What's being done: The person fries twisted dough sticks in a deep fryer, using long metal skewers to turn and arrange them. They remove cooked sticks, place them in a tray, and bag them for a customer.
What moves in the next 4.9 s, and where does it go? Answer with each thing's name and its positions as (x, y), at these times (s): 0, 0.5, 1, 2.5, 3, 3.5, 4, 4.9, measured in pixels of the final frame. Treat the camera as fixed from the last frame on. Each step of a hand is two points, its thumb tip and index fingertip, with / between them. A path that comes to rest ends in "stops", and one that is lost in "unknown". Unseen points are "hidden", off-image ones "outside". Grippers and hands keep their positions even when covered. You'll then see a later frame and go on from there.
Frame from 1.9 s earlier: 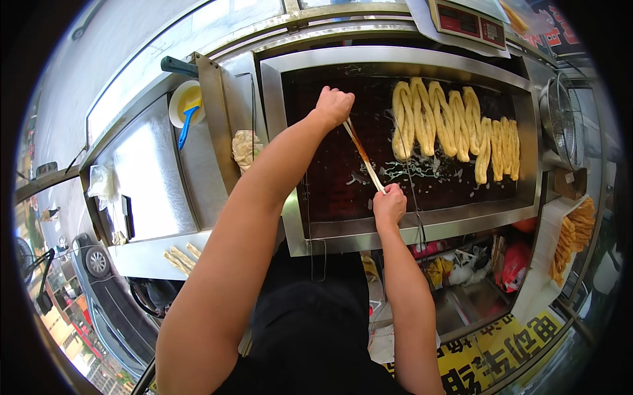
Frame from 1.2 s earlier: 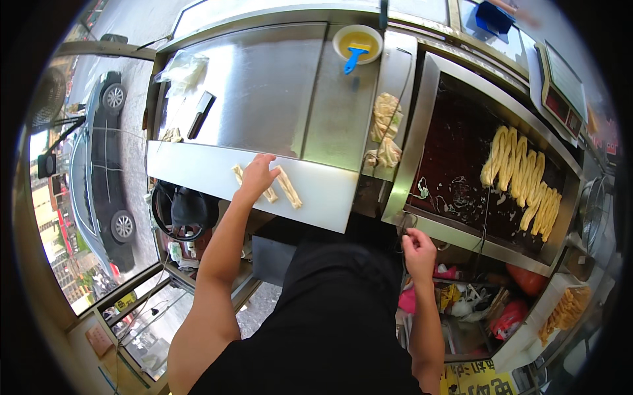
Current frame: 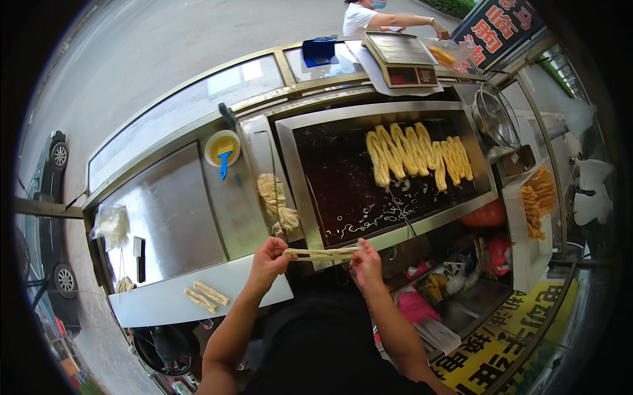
double-strand dough stick: (319, 254) (359, 189) (341, 193) hidden hidden hidden hidden (339, 191)
double-strand dough stick: (211, 292) (211, 292) (211, 292) (249, 281) (335, 237) (345, 186) (334, 195) hidden
long metal skewer with loop handle: (335, 259) (335, 259) (335, 259) (335, 259) (335, 259) (335, 259) (335, 259) (324, 231)
left hand: (289, 254)/(285, 248) (309, 151)/(306, 149) (321, 160)/(322, 159) (236, 287)/(232, 275) (267, 217)/(265, 213) (314, 149)/(312, 146) (315, 159)/(315, 157) (335, 240)/(337, 235)
right hand: (356, 252)/(359, 239) (411, 225)/(417, 215) (361, 216)/(364, 215) (278, 280)/(273, 274) (409, 252)/(417, 243) (376, 225)/(380, 219) (351, 224)/(354, 220) (341, 267)/(335, 272)

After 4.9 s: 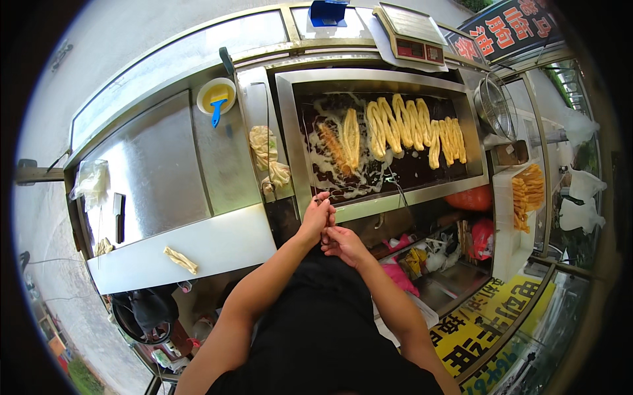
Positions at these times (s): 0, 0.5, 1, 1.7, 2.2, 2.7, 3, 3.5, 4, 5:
double-strand dough stick: (351, 139) (351, 139) (351, 139) (359, 140) (361, 141) (369, 137) (373, 134) (373, 134) (374, 136) (379, 136)
double-strand dough stick: (333, 148) (333, 148) (333, 148) (333, 148) (341, 145) (353, 138) (363, 137) (371, 136) (387, 137) (387, 137)
double-strand dough stick: hidden hidden hidden hidden hidden (351, 151) (351, 151) (351, 151) (346, 146) (341, 142)
long metal skewer with loop handle: (316, 190) (339, 200) (344, 201) (322, 201) (324, 178) (331, 168) (344, 187) (353, 187) (341, 191) (338, 195)
long thin metal tongs: (398, 188) (393, 186) (394, 187) (398, 201) (393, 202) (404, 204) (414, 193) (408, 194) (401, 192) (405, 197)
left hand: (327, 200)/(329, 196) (341, 223)/(347, 226) (346, 227)/(353, 228) (329, 236)/(327, 240) (325, 221)/(320, 224) (332, 215)/(329, 216) (345, 222)/(344, 226) (349, 217)/(357, 221) (342, 227)/(337, 222) (336, 230)/(332, 228)
right hand: (331, 229)/(324, 234) (399, 214)/(407, 197) (407, 223)/(407, 212) (420, 241)/(419, 227) (432, 244)/(430, 229) (444, 253)/(441, 239) (438, 242)/(437, 227) (426, 237)/(426, 224) (424, 242)/(423, 228) (427, 245)/(426, 231)

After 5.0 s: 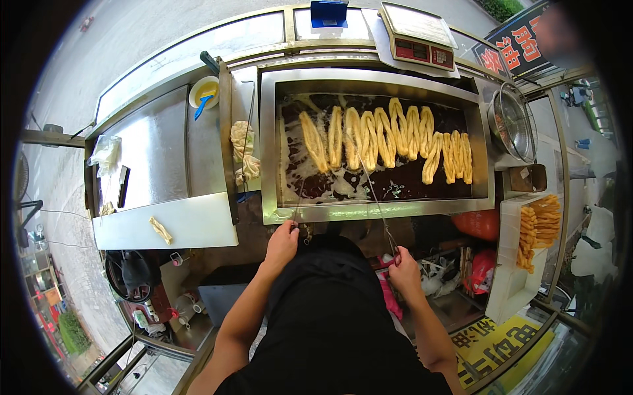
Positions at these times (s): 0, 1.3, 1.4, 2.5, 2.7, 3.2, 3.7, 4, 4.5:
double-strand dough stick: (314, 141) (324, 137) (324, 137) (326, 139) (326, 138) (324, 138) (320, 135) stops
long metal skewer with loop handle: (300, 194) (292, 179) (292, 179) (304, 180) (304, 180) (302, 181) (279, 203) (279, 208) (277, 212)
long thin metal tongs: (379, 207) (369, 204) (369, 204) (367, 211) (385, 214) (344, 209) (333, 209) (330, 214) (327, 206)
left hand: (295, 229)/(293, 226) (290, 233)/(286, 230) (289, 232)/(286, 229) (292, 230)/(290, 228) (292, 230)/(290, 228) (292, 230)/(291, 228) (289, 221)/(294, 225) (290, 224)/(292, 231) (281, 232)/(281, 235)
right hand: (395, 265)/(398, 248) (389, 259)/(392, 243) (389, 259)/(392, 243) (385, 269)/(387, 253) (395, 271)/(399, 255) (366, 263)/(368, 247) (342, 255)/(353, 237) (336, 251)/(350, 234) (332, 241)/(347, 226)

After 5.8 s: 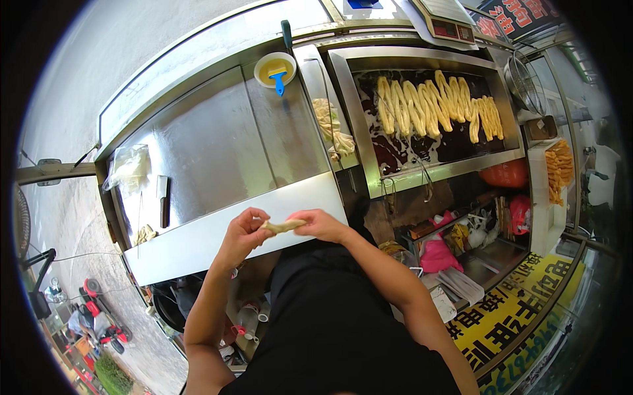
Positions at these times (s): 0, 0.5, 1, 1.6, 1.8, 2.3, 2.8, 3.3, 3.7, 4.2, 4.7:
double-strand dough stick: (283, 226) (350, 200) (399, 120) (372, 125) hidden hidden hidden hidden hidden hidden (415, 129)
long metal skewer with loop handle: (384, 185) (384, 185) (384, 185) (384, 185) (384, 185) (381, 168) (369, 156) (396, 170) (390, 169) (481, 147) (504, 130)
long thin metal tongs: (423, 173) (423, 173) (423, 173) (423, 173) (423, 173) (423, 173) (410, 156) (423, 166) (425, 176) (425, 177) (429, 159)
left hand: (271, 231)/(267, 222) (310, 191)/(308, 183) (363, 70)/(357, 67) (360, 87)/(359, 86) (374, 89)/(370, 85) (384, 176)/(387, 177) (373, 211)/(372, 211) (397, 222)/(396, 222) (390, 219)/(389, 219) (472, 171)/(466, 177) (491, 150)/(486, 156)
right hand: (296, 233)/(288, 220) (390, 213)/(395, 199) (436, 176)/(441, 166) (382, 158)/(386, 157) (396, 192)/(399, 193) (391, 202)/(386, 205) (418, 197)/(427, 176) (442, 205)/(439, 189) (440, 218)/(438, 202) (436, 218)/(436, 203) (435, 213)/(435, 201)

